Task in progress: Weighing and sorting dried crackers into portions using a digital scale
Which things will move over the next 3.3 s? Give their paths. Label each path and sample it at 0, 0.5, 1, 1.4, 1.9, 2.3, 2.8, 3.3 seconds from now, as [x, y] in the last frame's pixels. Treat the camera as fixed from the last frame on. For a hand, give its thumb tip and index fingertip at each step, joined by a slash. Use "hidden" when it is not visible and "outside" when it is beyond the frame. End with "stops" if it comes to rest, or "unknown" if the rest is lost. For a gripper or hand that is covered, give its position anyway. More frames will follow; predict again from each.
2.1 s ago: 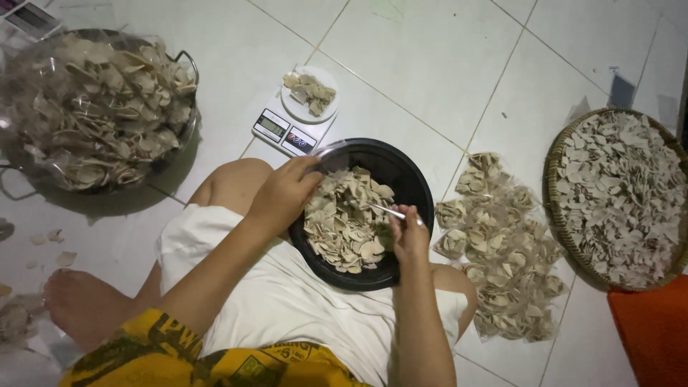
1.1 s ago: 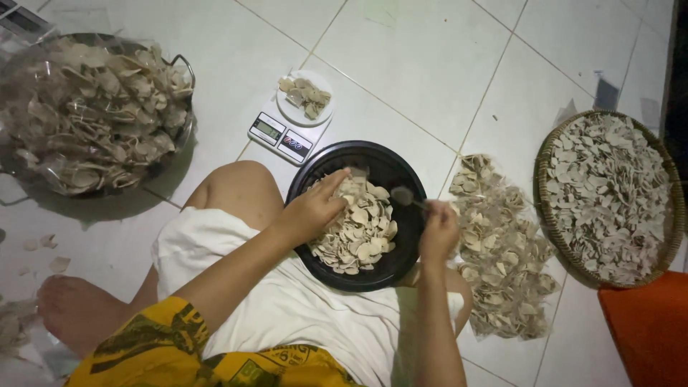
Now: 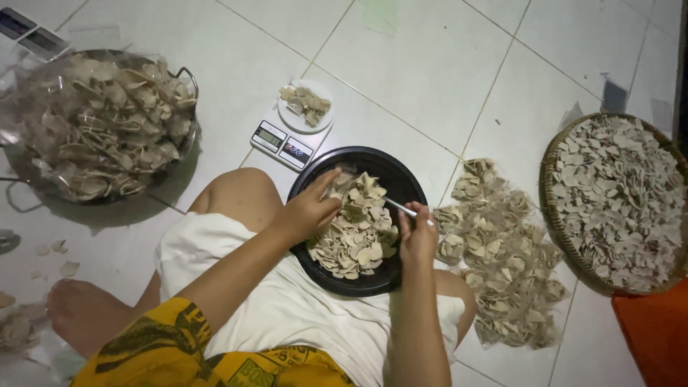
metal spoon: [400, 207] [360, 183] [396, 202] [381, 205] [399, 194] [383, 208] [381, 215] [414, 209]
left hand: [339, 208]/[339, 205] [348, 214]/[346, 212] [340, 210]/[340, 206] [340, 207]/[339, 203] [339, 203]/[340, 201] [339, 206]/[340, 203] [337, 204]/[338, 200] [351, 212]/[352, 210]
right hand: [429, 209]/[418, 206] [371, 178]/[365, 181] [405, 201]/[404, 199] [406, 203]/[396, 200] [409, 200]/[404, 198] [396, 203]/[389, 203] [405, 211]/[394, 210] [451, 210]/[438, 208]

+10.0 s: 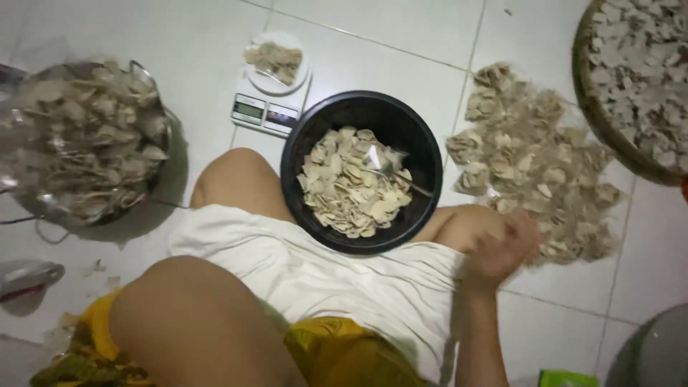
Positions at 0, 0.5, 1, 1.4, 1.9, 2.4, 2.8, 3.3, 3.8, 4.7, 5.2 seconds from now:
metal spoon: [406, 181] [403, 166] [397, 183] [399, 175] [397, 183] [363, 194] [415, 173] [398, 172] [395, 169] [397, 172] [426, 162]
small clear plastic bag of crackers: [381, 161] [381, 161] [381, 161] [377, 172] [369, 190] [348, 202] [327, 189] [309, 180] [314, 175] [319, 173] [331, 177]
right hand: [473, 231]/[507, 218] [401, 192]/[411, 187] [396, 189]/[398, 183] [392, 171]/[399, 171] [392, 178]/[395, 176] [359, 211]/[356, 199] [446, 180]/[420, 182] [404, 162]/[401, 164] [407, 159]/[400, 159] [411, 161]/[401, 163] [451, 149]/[440, 152]

